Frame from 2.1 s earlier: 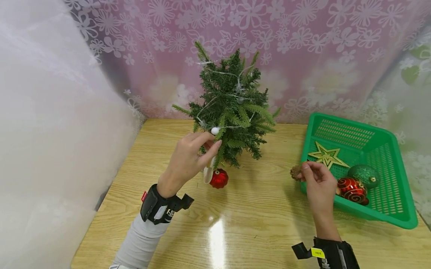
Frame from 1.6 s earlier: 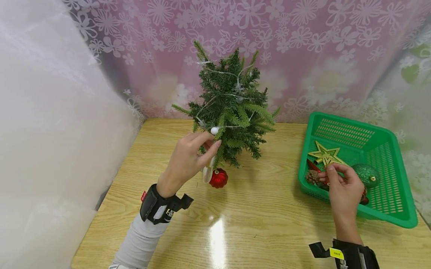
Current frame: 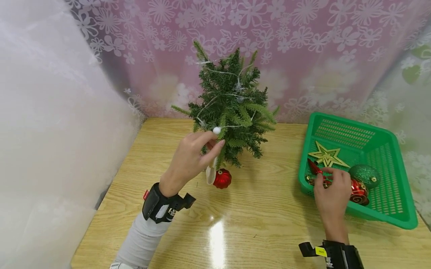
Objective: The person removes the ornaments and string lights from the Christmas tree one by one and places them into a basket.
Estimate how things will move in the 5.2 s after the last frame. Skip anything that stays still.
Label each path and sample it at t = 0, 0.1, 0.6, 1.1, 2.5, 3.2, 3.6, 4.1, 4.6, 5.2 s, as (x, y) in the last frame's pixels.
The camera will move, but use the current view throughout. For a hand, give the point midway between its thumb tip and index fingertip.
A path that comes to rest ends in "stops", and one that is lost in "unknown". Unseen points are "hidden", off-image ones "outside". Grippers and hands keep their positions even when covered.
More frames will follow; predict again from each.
red ribbed bauble: (222, 179) (222, 179) (222, 179) (222, 179) (224, 173) (219, 192) (239, 189) (286, 180) (308, 189) (316, 190)
left hand: (224, 144) (225, 144) (230, 143) (212, 131) (204, 126) (205, 127) stops
right hand: (320, 171) (303, 169) (235, 164) (234, 165) (238, 155) (228, 170) (254, 171) (322, 170) (344, 183) (342, 183)

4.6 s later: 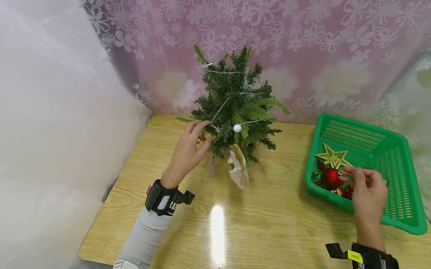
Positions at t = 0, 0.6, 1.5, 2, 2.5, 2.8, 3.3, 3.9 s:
red ribbed bauble: (332, 178) (338, 177) (346, 166) stops
cream and tan fabric ornament: (238, 166) (238, 166) (238, 166) (238, 166) (238, 166) (251, 164) (254, 160) (264, 160)
right hand: (356, 168) (352, 168) (329, 173) (281, 150) (262, 142) (266, 140) (273, 134) (283, 131)

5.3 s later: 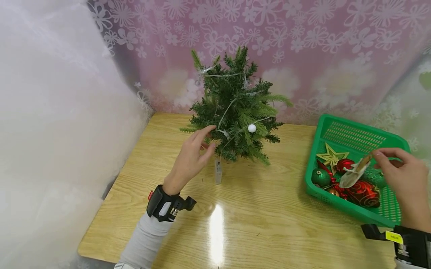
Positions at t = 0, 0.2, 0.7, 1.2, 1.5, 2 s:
cream and tan fabric ornament: (355, 173) (340, 172) (325, 162) stops
left hand: (218, 135) (220, 135) (226, 137) stops
right hand: (375, 152) (354, 162) (344, 124) (250, 57) (214, 64) (215, 67)

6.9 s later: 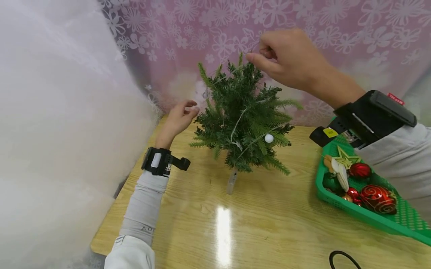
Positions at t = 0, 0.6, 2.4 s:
left hand: (201, 106) (214, 115) unknown
right hand: (264, 59) (289, 55) unknown

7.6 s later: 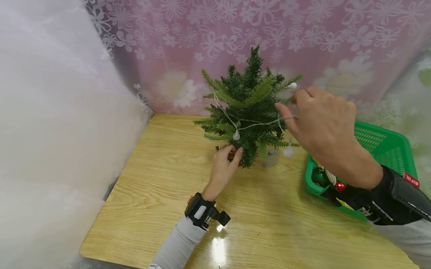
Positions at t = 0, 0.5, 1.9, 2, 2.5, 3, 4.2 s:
string lights with white bulbs: (252, 125) (245, 126) (229, 128) (228, 127) (227, 127) (221, 125) (221, 130)
left hand: (244, 153) (245, 153) (216, 133) (206, 123) (199, 91) (212, 103) (198, 131)
right hand: (289, 104) (272, 125) (232, 131) (232, 133) (228, 139) (222, 138) (225, 144)

